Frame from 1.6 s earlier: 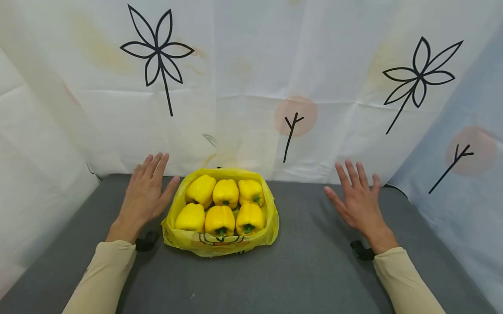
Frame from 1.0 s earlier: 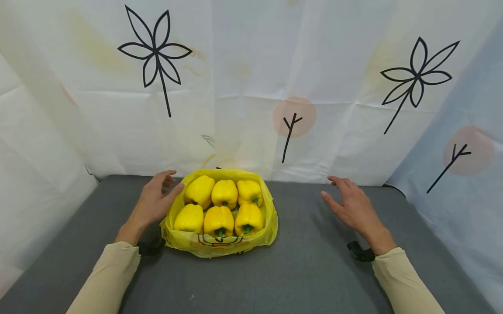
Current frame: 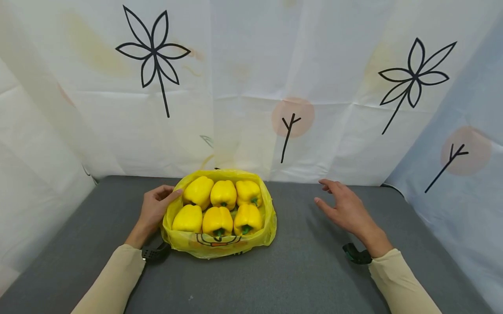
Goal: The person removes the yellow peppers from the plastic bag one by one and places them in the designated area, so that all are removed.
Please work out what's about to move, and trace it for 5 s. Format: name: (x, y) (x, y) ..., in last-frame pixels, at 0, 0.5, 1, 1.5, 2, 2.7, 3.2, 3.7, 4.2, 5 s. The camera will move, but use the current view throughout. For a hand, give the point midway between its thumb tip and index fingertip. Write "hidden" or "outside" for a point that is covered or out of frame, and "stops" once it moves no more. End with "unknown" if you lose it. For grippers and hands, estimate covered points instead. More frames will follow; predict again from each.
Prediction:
yellow bell pepper: (248, 219) (248, 219) (248, 219) (248, 219) (248, 219) (248, 219) (247, 219) (247, 220) (247, 221) (253, 203)
right hand: (318, 192) (315, 193) (290, 196) (254, 196) (250, 207) (247, 214) (246, 218) (246, 219) (245, 220) (255, 201)

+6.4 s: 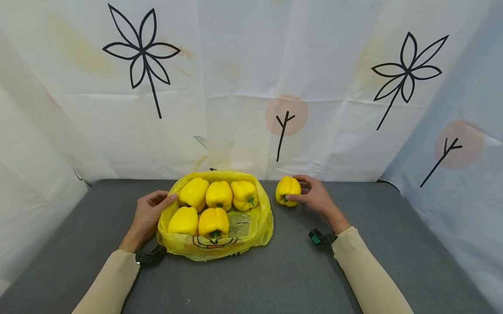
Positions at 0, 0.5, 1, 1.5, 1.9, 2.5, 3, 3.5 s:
right hand: (289, 186) (289, 187) (288, 186) (288, 186) (289, 185) (286, 175) (266, 173) (240, 184)

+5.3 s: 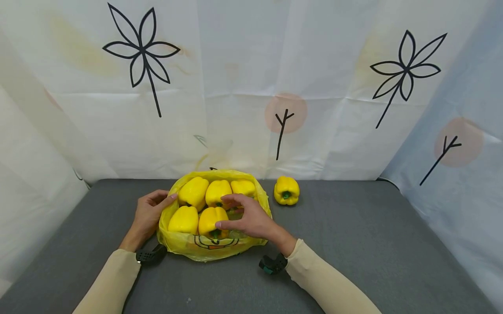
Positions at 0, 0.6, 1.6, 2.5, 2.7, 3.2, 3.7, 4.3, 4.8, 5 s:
yellow bell pepper: (213, 222) (213, 222) (213, 224) (212, 226) (212, 226) (212, 227) (215, 222) (228, 213) (255, 202) (265, 200)
right hand: (218, 212) (216, 216) (213, 223) (210, 225) (211, 226) (210, 230) (213, 224) (228, 211) (255, 203) (264, 200)

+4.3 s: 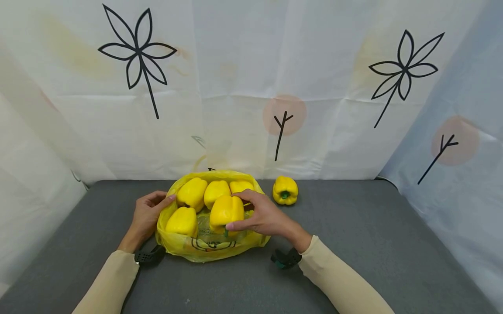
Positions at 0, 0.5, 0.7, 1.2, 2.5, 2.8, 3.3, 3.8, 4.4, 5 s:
yellow bell pepper: (226, 214) (254, 204) (264, 202) (284, 193) (319, 180) (318, 185) (314, 191) stops
right hand: (227, 212) (253, 204) (262, 201) (284, 190) (321, 176) (319, 181) (315, 187) stops

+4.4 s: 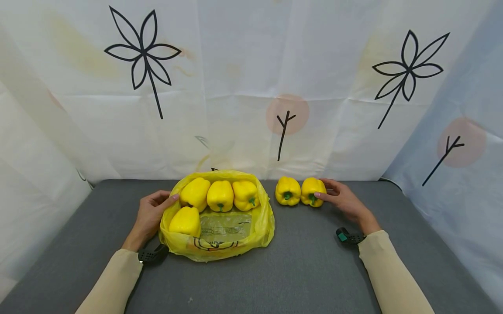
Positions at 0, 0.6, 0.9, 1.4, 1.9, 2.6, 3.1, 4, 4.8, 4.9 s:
right hand: (317, 187) (317, 186) (318, 186) (323, 180) (326, 176) (314, 169) (291, 172) (247, 185) (216, 187) (214, 188)

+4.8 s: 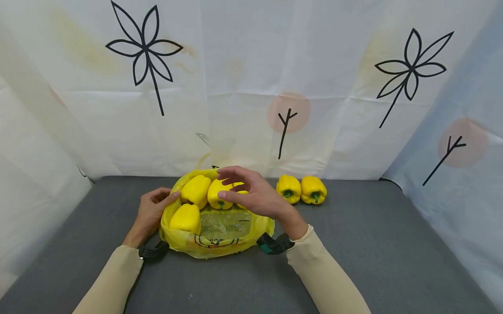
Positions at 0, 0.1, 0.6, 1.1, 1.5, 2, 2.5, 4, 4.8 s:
yellow bell pepper: (186, 219) (186, 219) (186, 219) (186, 219) (186, 219) (185, 219) (184, 220) (189, 212) (193, 204)
right hand: (217, 185) (214, 186) (204, 194) (195, 207) (192, 214) (190, 216) (189, 218) (192, 207) (198, 200)

